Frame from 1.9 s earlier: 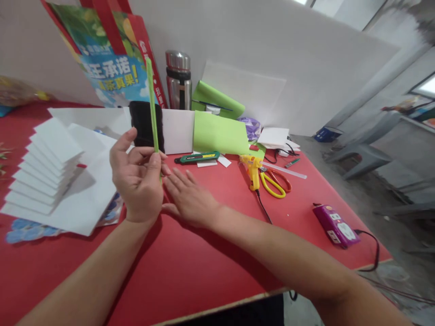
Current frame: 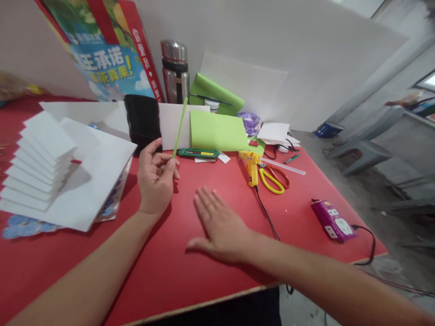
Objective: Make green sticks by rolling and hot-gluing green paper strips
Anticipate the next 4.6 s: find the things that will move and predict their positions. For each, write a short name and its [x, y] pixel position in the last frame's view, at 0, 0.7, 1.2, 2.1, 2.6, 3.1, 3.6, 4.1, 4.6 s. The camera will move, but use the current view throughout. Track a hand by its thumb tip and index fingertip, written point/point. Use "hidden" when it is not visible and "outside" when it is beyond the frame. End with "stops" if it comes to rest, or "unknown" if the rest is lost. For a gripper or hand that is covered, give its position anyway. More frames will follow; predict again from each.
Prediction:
rolled green paper stick: [180, 129] [180, 85] [211, 102] [193, 164] [199, 157] [213, 170] [215, 169] [214, 164] [216, 161]
left hand: [177, 160]/[165, 143] [176, 134]/[158, 111] [197, 147]/[190, 123] [204, 172]/[195, 173] [208, 177]/[201, 176] [217, 186]/[210, 187] [219, 189]/[212, 192] [218, 189]/[213, 188] [217, 190]/[213, 185]
right hand: [185, 248]/[195, 199] [126, 305]/[140, 235] unknown

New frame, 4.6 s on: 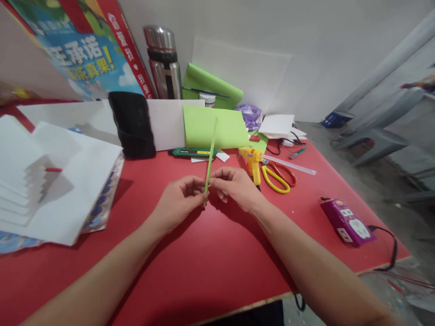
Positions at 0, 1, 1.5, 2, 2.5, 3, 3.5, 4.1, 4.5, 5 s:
rolled green paper stick: [211, 161] [204, 158] [200, 157] [197, 158] [191, 154] stops
yellow hot glue gun: [253, 161] [253, 161] [251, 161] [273, 158] [245, 154] [229, 164] stops
left hand: [213, 195]/[210, 188] [209, 188]/[201, 184] [207, 187]/[199, 180] [205, 185]/[197, 180] [201, 182]/[194, 177] [201, 182]/[195, 178] [202, 182]/[196, 178] [201, 181]/[195, 176] stops
right hand: [207, 180]/[211, 182] [240, 180]/[253, 193] [248, 168]/[257, 170] [270, 170]/[275, 169] [236, 157]/[232, 163] [217, 166]/[222, 186] [216, 167]/[224, 189] [216, 170]/[225, 191] stops

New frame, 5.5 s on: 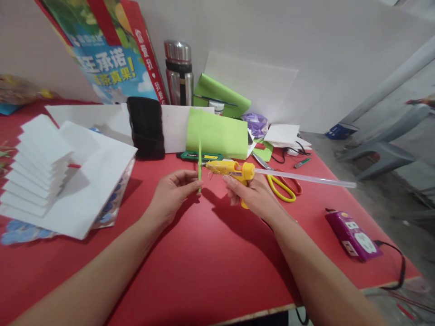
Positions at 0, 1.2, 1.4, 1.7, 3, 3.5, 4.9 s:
rolled green paper stick: [200, 158] [198, 156] [197, 155] [200, 155] [203, 156] [201, 150] [210, 164]
yellow hot glue gun: [235, 170] [232, 174] [231, 174] [234, 173] [258, 175] [261, 179] [264, 177]
left hand: [207, 182]/[199, 177] [206, 180]/[198, 175] [206, 180]/[198, 175] [208, 182]/[200, 177] [210, 185]/[203, 180] [210, 185]/[202, 180] [216, 200]/[214, 195]
right hand: [223, 176]/[231, 197] [220, 180]/[228, 198] [219, 181]/[226, 199] [221, 180]/[229, 197] [248, 176]/[257, 189] [251, 185]/[263, 194] [215, 178]/[210, 173]

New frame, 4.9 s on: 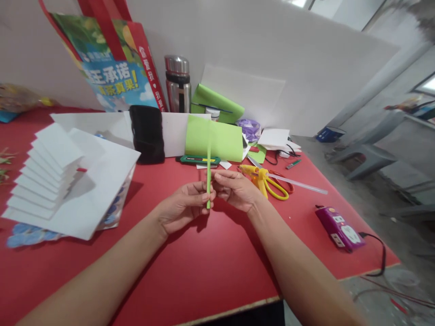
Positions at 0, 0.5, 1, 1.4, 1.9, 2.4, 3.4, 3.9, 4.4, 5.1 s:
rolled green paper stick: [209, 166] [212, 167] [219, 164] [219, 164] [221, 163] [220, 165] [214, 165] [216, 163] [211, 164] [211, 163]
left hand: [215, 198]/[213, 194] [216, 199]/[215, 195] [214, 195]/[209, 193] [215, 190]/[207, 190] [210, 187]/[203, 190] [207, 187]/[201, 190] [211, 190]/[202, 191] stops

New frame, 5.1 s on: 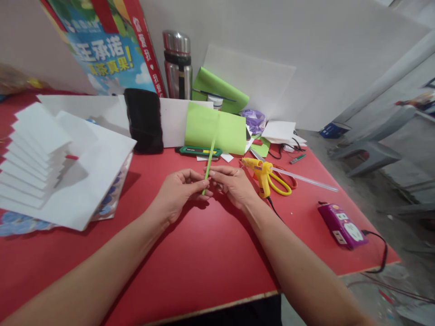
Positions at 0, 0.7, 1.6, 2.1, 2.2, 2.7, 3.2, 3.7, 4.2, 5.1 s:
rolled green paper stick: [211, 154] [213, 156] [215, 159] [217, 161] [216, 162] [217, 167] [218, 167] [216, 160] [214, 159] [218, 161]
left hand: [213, 182]/[204, 183] [211, 185]/[207, 183] [212, 188]/[207, 189] [215, 190]/[206, 191] [215, 190]/[206, 192] [213, 192]/[208, 194] [214, 192]/[212, 193] [215, 188]/[209, 190] [216, 185]/[205, 186] [213, 188]/[206, 188]
right hand: [209, 173]/[207, 170] [210, 173]/[210, 171] [214, 166]/[211, 164] [216, 167]/[211, 166] [216, 167]/[212, 165] [218, 167]/[217, 168] [217, 166]/[220, 171] [220, 161]/[216, 167] [219, 158]/[213, 169] [210, 172]/[213, 175]

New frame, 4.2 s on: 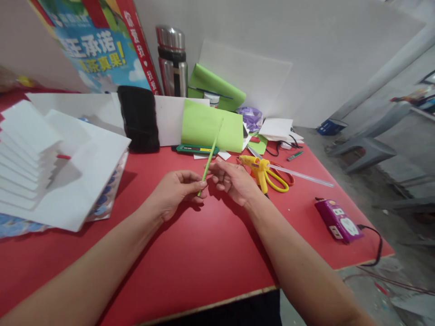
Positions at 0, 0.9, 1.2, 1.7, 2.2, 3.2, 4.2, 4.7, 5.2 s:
rolled green paper stick: [211, 157] [214, 159] [215, 158] [212, 159] [212, 161] [223, 151] [216, 167] [215, 168] [212, 167]
left hand: [212, 184]/[202, 184] [210, 187]/[203, 186] [211, 185]/[205, 186] [212, 181]/[205, 190] [213, 182]/[208, 184] [208, 178]/[200, 175] [208, 176]/[206, 182] [213, 181]/[204, 184] [211, 179]/[202, 180]
right hand: [215, 156]/[210, 167] [207, 170]/[210, 173] [207, 170]/[209, 172] [206, 170]/[207, 173] [210, 169]/[207, 167] [205, 168]/[208, 170] [214, 160]/[221, 171] [211, 163]/[218, 174] [205, 170]/[209, 172]

